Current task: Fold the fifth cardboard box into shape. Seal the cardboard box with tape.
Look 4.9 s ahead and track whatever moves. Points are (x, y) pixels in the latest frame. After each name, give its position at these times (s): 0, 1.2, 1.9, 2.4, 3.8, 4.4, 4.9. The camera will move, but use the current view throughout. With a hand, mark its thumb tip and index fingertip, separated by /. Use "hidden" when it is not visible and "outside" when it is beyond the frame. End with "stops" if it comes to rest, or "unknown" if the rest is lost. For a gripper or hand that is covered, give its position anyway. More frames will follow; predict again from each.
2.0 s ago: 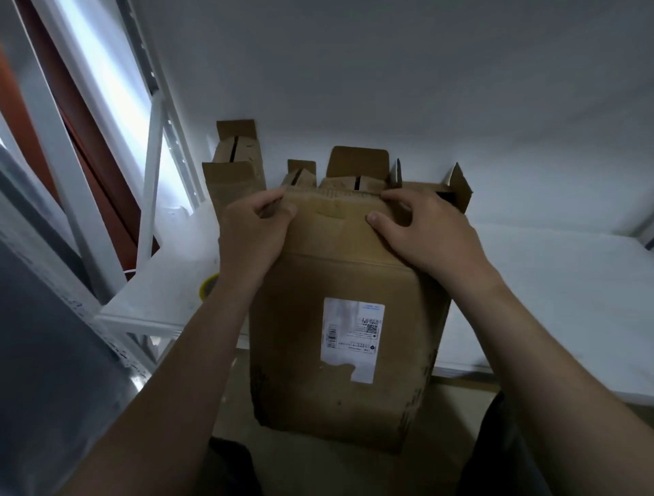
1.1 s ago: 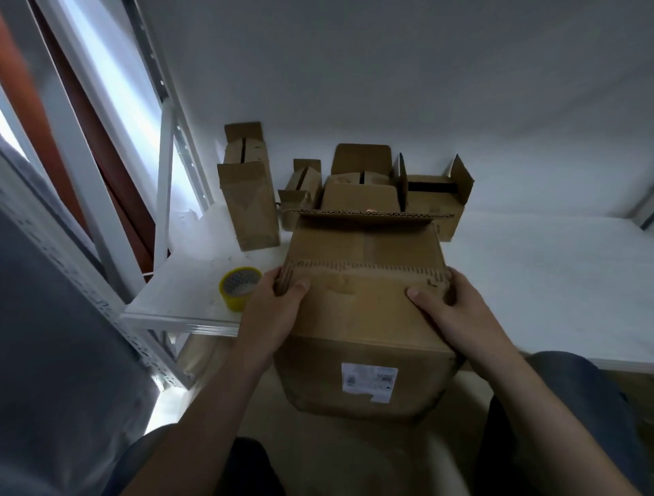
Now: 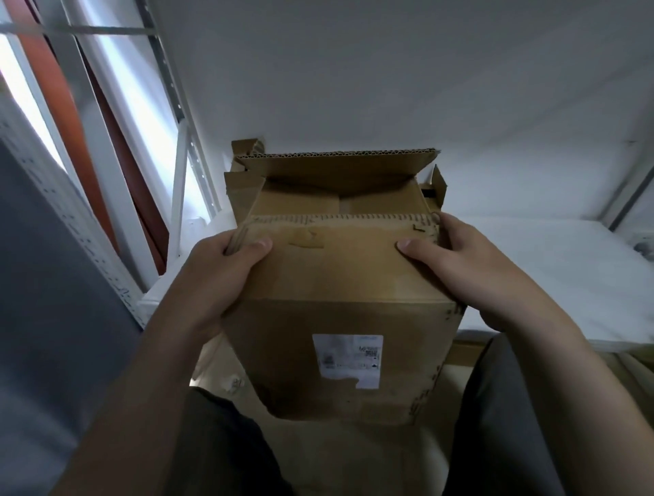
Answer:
large cardboard box with white label: (342, 281) (344, 255) (340, 250) (341, 250) (345, 258) stops
yellow tape roll: (239, 269) (239, 269) (252, 269) (243, 252) (334, 212) (338, 207) (345, 211)
left hand: (265, 233)/(261, 232) (291, 237)/(279, 231) (255, 261)/(251, 258) (238, 253)/(236, 256) (305, 212)/(314, 209) (312, 215)/(319, 218) (314, 215)/(324, 219)
right hand: (398, 234)/(408, 216) (375, 241)/(400, 219) (333, 251)/(344, 220) (335, 252)/(349, 219) (342, 205)/(334, 199) (354, 198)/(340, 187) (339, 229)/(339, 190)

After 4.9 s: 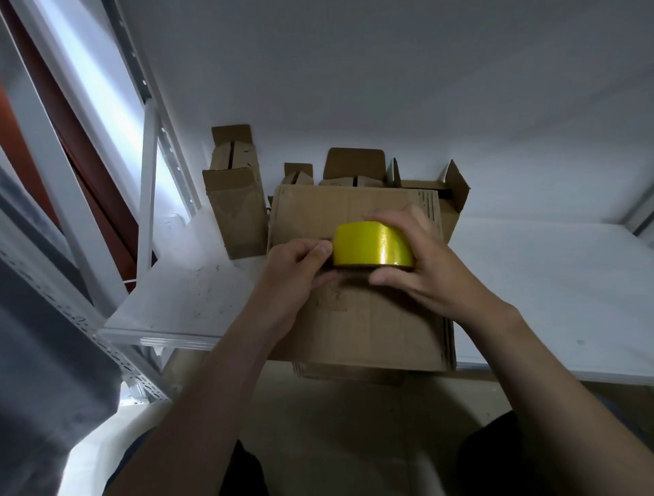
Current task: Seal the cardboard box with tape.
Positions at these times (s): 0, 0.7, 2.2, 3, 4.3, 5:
yellow tape roll: (373, 246) (363, 237) (304, 249) (302, 250) (339, 250) (362, 248)
left hand: (324, 242)/(336, 246) (314, 238)/(324, 239) (243, 269)/(250, 274) (280, 269)/(281, 272) (285, 270)/(274, 249) (319, 292)/(284, 242)
right hand: (366, 273)/(365, 215) (371, 254)/(368, 191) (323, 259)/(279, 221) (313, 262)/(265, 230) (362, 256)/(308, 219) (384, 259)/(370, 214)

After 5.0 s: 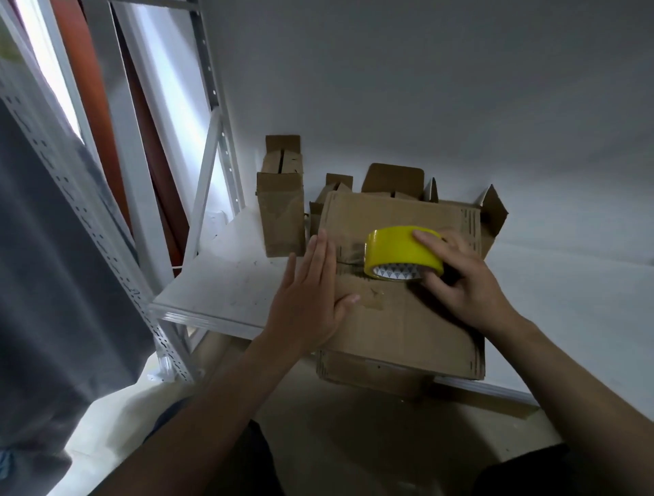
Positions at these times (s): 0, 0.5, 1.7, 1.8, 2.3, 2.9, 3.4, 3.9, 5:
large cardboard box with white label: (396, 294) (397, 294) (392, 288) (392, 287) (386, 290) (386, 285) (383, 286) (383, 289) (384, 299)
yellow tape roll: (403, 253) (406, 253) (495, 267) (491, 267) (543, 287) (493, 295) (505, 304) stops
left hand: (355, 290)/(328, 242) (373, 298)/(345, 242) (451, 299)/(411, 241) (464, 306)/(428, 244) (459, 307)/(417, 244) (471, 304)/(441, 250) (490, 329)/(476, 258) (447, 374)/(386, 334) (352, 274)/(349, 268)
right hand: (420, 266)/(413, 223) (423, 268)/(395, 229) (512, 279)/(482, 238) (505, 282)/(486, 232) (549, 301)/(523, 280) (494, 307)/(474, 282) (476, 228)/(463, 202) (452, 234)/(441, 207) (439, 303)/(445, 279)

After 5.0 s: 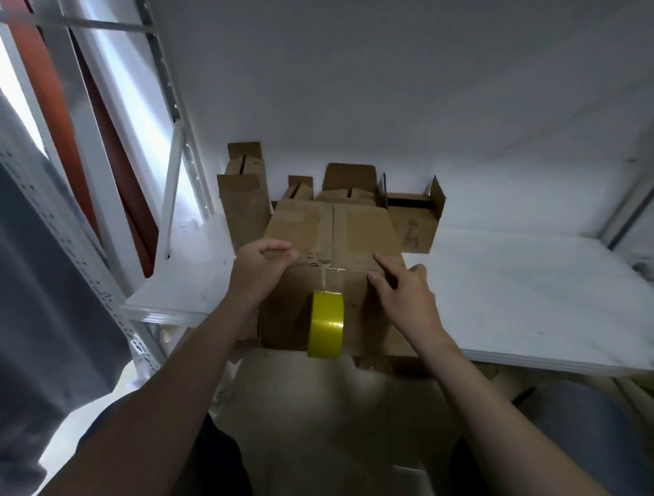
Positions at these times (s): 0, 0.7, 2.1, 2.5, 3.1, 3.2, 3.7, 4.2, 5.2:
large cardboard box with white label: (332, 274) (333, 262) (327, 262) stops
yellow tape roll: (326, 324) (326, 324) (314, 313) (320, 313) (321, 342) (317, 351) (310, 341) (306, 346) (363, 290)
small white oval cutter: hidden hidden (338, 259) (332, 256) (330, 280) (339, 280) (358, 225) stops
left hand: (296, 249)/(293, 245) (322, 238)/(334, 247) (306, 285)/(293, 284) (322, 279)/(311, 280) (324, 301)/(331, 309) (322, 311)/(328, 320) (320, 305)/(323, 309) (318, 302)/(323, 307) (332, 278)/(327, 268)
right hand: (372, 269)/(378, 250) (396, 256)/(390, 246) (334, 260)/(334, 260) (328, 258)/(330, 254) (321, 279)/(329, 280) (332, 282)/(341, 284) (348, 224)/(362, 218) (319, 278)/(334, 244) (358, 320)/(351, 271)

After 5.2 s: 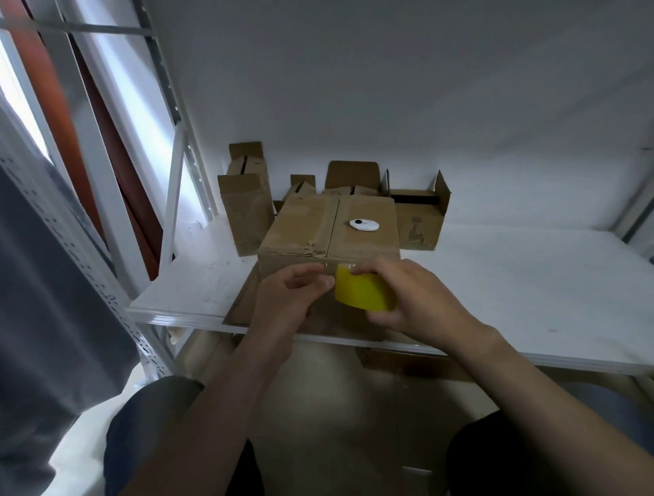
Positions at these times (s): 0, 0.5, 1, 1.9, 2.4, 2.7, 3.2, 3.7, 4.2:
yellow tape roll: (364, 288) (387, 273) (443, 264) (420, 264) (421, 266) (419, 266) (416, 269) (417, 273) hidden
left hand: (332, 276)/(326, 266) (306, 248)/(301, 256) (245, 243)/(226, 262) (256, 247)/(258, 258) (411, 284)/(402, 245) (411, 280)/(395, 240) (342, 252)/(337, 226) (308, 231)/(297, 211) (368, 266)/(338, 214)
right hand: (359, 319)/(350, 269) (385, 298)/(365, 267) (435, 288)/(421, 266) (413, 283)/(400, 261) (408, 280)/(396, 261) (409, 279)/(398, 262) (407, 283)/(394, 264) (401, 286)/(394, 260) (371, 261)/(375, 244)

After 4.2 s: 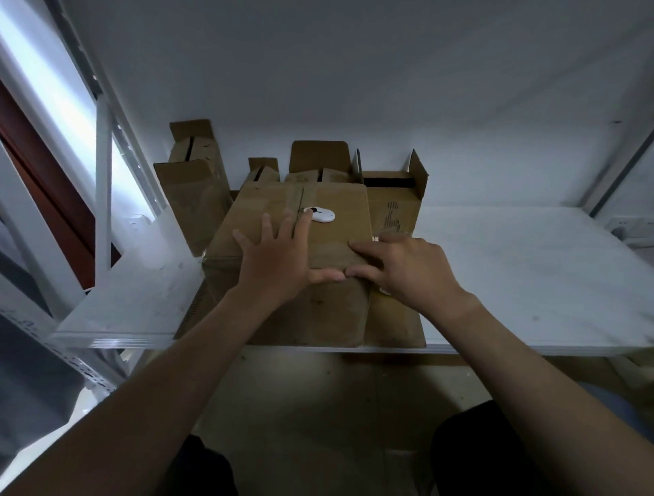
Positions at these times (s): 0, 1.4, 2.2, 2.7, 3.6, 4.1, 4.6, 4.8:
large cardboard box with white label: (294, 264) (271, 272) (272, 267) (280, 266) (287, 274) (291, 279) stops
yellow tape roll: hidden (370, 293) (363, 304) (363, 304) (363, 304) (365, 304) (369, 305) (368, 309)
small white oval cutter: (320, 214) (320, 214) (320, 214) (308, 213) (362, 254) (370, 288) stops
left hand: (345, 272)/(306, 208) (311, 270)/(290, 244) (332, 272)/(293, 247) (333, 274)/(298, 245) (341, 276)/(301, 250) (366, 296)/(344, 311) (356, 297)/(333, 305) (354, 299)/(333, 302)
right hand: (349, 267)/(352, 242) (352, 316)/(353, 273) (319, 209)/(316, 216) (308, 223)/(310, 218) (342, 246)/(342, 249) (353, 275)/(347, 272) (352, 274)/(348, 271) (356, 279)/(351, 273)

